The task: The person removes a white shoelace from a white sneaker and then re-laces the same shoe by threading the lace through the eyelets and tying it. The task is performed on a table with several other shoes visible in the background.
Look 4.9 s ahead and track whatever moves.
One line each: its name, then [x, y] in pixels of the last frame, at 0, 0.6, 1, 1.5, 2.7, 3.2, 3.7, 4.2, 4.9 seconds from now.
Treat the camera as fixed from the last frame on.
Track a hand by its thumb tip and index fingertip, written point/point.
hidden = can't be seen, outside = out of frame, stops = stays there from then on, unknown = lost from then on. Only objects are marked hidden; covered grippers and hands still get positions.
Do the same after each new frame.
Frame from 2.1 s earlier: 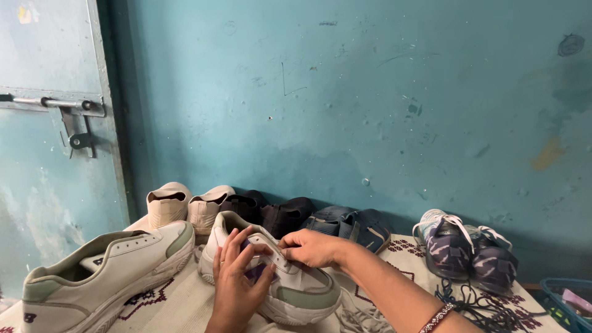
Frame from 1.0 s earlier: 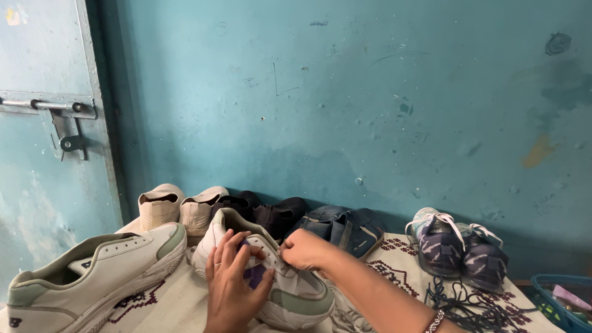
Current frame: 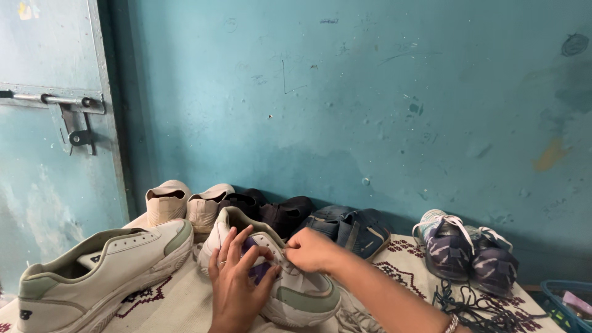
white shoelace: [287, 259] [289, 259] [286, 262] [277, 260] [286, 257] [288, 260] [295, 269] [283, 261] [285, 257]
left hand: [278, 269]/[269, 255] [281, 265]/[279, 261] [275, 257]/[273, 250] [269, 265]/[265, 236] [274, 270]/[264, 235] [273, 267]/[260, 237] [274, 272]/[259, 239] [273, 269]/[257, 238] [257, 232]/[256, 214]
right hand: [287, 252]/[289, 259] [297, 248]/[280, 250] [283, 275]/[285, 252] [279, 259]/[280, 258] [282, 261]/[286, 251] [301, 289]/[298, 280] [342, 296]/[338, 288] [284, 275]/[286, 269] [290, 229]/[287, 222]

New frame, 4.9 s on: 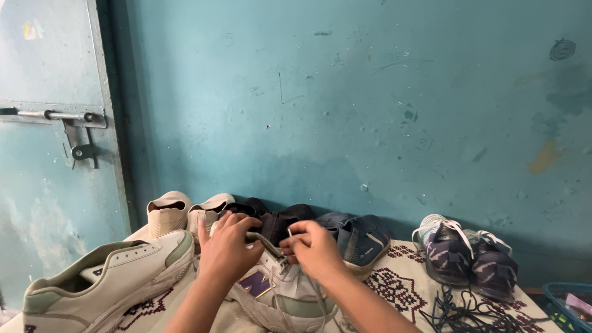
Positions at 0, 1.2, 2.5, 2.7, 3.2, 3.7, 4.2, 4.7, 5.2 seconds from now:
white sneaker with green and purple trim: [266, 282] [250, 284] [249, 292] stops
white shoelace: [285, 265] [256, 240] [263, 242] [264, 244] [263, 247] [267, 245] [267, 242] [266, 244] [272, 257]
left hand: [257, 240]/[256, 221] [253, 246]/[251, 240] [256, 245]/[253, 243] [258, 248]/[254, 245] [256, 245]/[253, 245] [257, 249]/[253, 242] [260, 249]/[257, 240] [258, 246]/[259, 238] [261, 229]/[258, 241]
right hand: [290, 236]/[287, 229] [259, 244]/[264, 244] [264, 246]/[266, 250] [263, 246]/[265, 249] [261, 250]/[263, 248] [263, 244]/[270, 239] [263, 239]/[275, 236] [272, 241]/[272, 234] [277, 242]/[272, 241]

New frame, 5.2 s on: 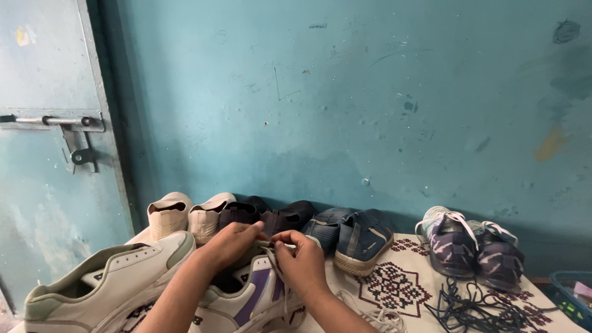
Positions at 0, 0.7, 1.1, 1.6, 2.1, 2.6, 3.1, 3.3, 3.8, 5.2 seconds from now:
white shoelace: [275, 256] [278, 255] [276, 252] [258, 242] [272, 252] [270, 252] [255, 243] [253, 245] [261, 250] [272, 271]
left hand: [263, 228]/[261, 241] [268, 244]/[260, 247] [244, 222]/[239, 224] [157, 171]/[163, 177] [243, 245]/[248, 237] [244, 245]/[246, 245] [198, 214]/[197, 216] [204, 216]/[197, 214] [260, 277]/[249, 267] [232, 274]/[235, 256]
right hand: [279, 242]/[274, 240] [288, 241]/[274, 240] [292, 243]/[278, 241] [295, 233]/[278, 243] [291, 235]/[277, 245] [289, 234]/[275, 247] [288, 236]/[275, 247] [280, 240]/[274, 246] [268, 240]/[268, 247] [306, 235]/[301, 244]

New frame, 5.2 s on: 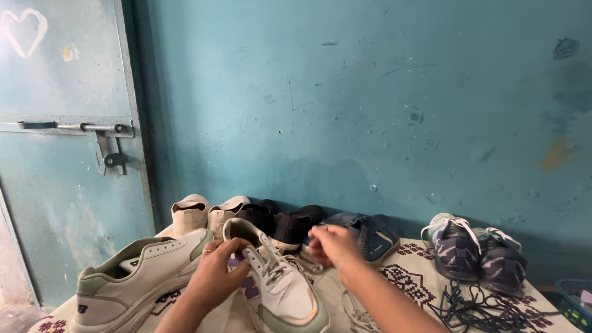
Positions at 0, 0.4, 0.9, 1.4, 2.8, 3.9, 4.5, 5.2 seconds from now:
white sneaker with green and purple trim: [276, 282] [283, 284] [285, 282] [287, 286] [287, 286] [284, 289] stops
white shoelace: [282, 264] [289, 270] [299, 258] [295, 256] [295, 258] [286, 276] [287, 276] [286, 271]
left hand: [247, 263]/[250, 248] [261, 265]/[265, 243] [261, 255]/[263, 240] [279, 191]/[304, 201] [293, 237]/[293, 232] [265, 268]/[259, 248] [268, 268]/[260, 246] [270, 268]/[261, 244]
right hand: [314, 232]/[310, 241] [310, 250]/[300, 272] [325, 206]/[322, 212] [308, 181]/[300, 198] [289, 225]/[288, 221] [277, 263]/[270, 256] [282, 266]/[271, 259] [282, 260]/[275, 242]

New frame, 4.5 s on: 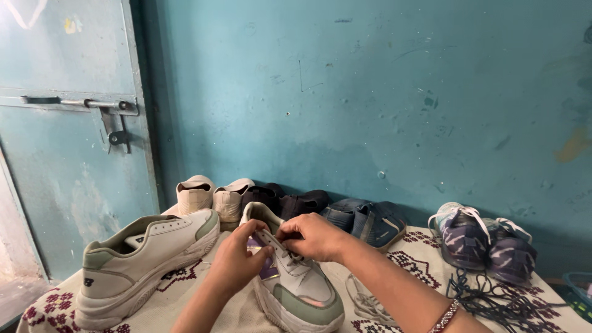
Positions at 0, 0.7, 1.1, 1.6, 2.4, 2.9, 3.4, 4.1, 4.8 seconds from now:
white shoelace: [291, 258] [290, 253] [291, 254] [296, 247] [279, 248] [291, 249] [286, 249] stops
left hand: [272, 249]/[264, 227] [275, 249]/[266, 226] [283, 256]/[273, 244] [279, 247]/[273, 246] [199, 229]/[187, 229] [275, 249]/[264, 244] [231, 239]/[237, 241] [255, 257]/[247, 244] [223, 255]/[236, 264]
right hand: [286, 248]/[275, 241] [287, 242]/[280, 224] [294, 243]/[281, 215] [295, 243]/[280, 228] [311, 243]/[283, 232] [319, 249]/[294, 233] [306, 265]/[296, 251] [298, 253]/[293, 253] [304, 240]/[302, 238]

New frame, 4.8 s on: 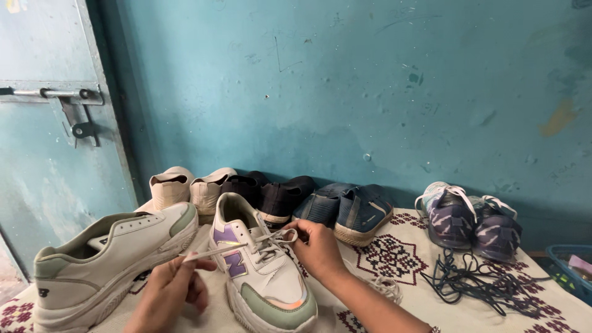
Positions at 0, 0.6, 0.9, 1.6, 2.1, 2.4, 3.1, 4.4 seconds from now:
white sneaker with green and purple trim: [262, 266] [275, 255] [274, 262] [267, 270] [265, 272] [264, 270] [269, 267] [266, 264]
white shoelace: [263, 244] [277, 231] [280, 239] [274, 249] [267, 247] [269, 244] [295, 218] [262, 245]
left hand: [196, 256]/[213, 265] [147, 218]/[168, 226] [178, 227]/[191, 230] [249, 249]/[237, 247] [243, 255]/[233, 255] [234, 248]/[230, 248] [231, 232]/[240, 211] [240, 242]/[238, 232]
right hand: [285, 234]/[284, 231] [306, 205]/[305, 201] [305, 221]/[303, 221] [288, 215]/[281, 221] [290, 212]/[288, 210] [301, 223]/[300, 222] [363, 136]/[350, 116] [257, 230]/[254, 226]

